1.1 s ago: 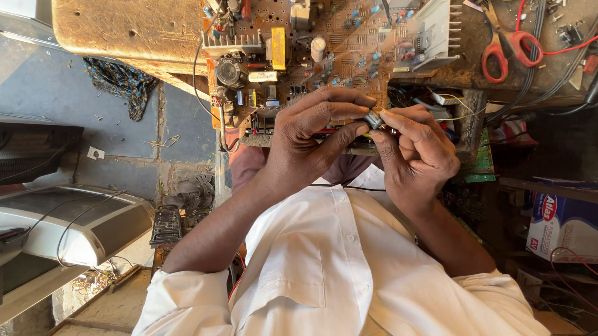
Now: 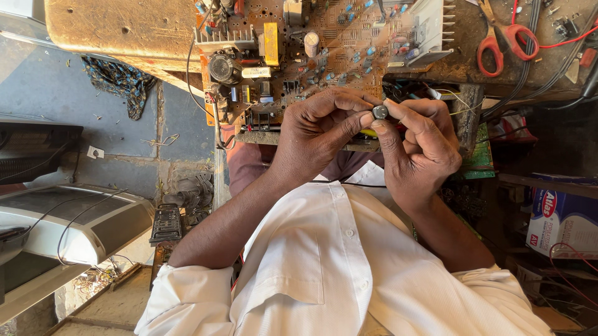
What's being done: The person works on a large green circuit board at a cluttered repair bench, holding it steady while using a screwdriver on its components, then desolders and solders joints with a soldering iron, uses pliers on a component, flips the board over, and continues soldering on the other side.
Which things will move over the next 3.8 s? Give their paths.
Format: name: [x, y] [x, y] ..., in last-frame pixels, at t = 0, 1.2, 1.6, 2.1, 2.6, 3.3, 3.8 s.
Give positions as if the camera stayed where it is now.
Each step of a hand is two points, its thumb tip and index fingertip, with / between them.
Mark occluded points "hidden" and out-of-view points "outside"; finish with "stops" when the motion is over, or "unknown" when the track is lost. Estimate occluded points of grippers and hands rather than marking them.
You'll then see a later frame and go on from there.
small cylindrical capacitor: [380, 112] [378, 121] [376, 123] [379, 128] [366, 141] [488, 61] hidden
left hand: [364, 120]/[370, 116] [368, 133]/[361, 118] [366, 133]/[356, 121] [364, 141]/[355, 137] [358, 161]/[348, 154] [316, 157]/[311, 152] [323, 160]/[321, 147]
right hand: [375, 121]/[390, 101] [375, 134]/[394, 124] [377, 133]/[393, 124] [379, 136]/[392, 124] [373, 150]/[378, 136] [485, 73]/[495, 59] [503, 83]/[523, 64]

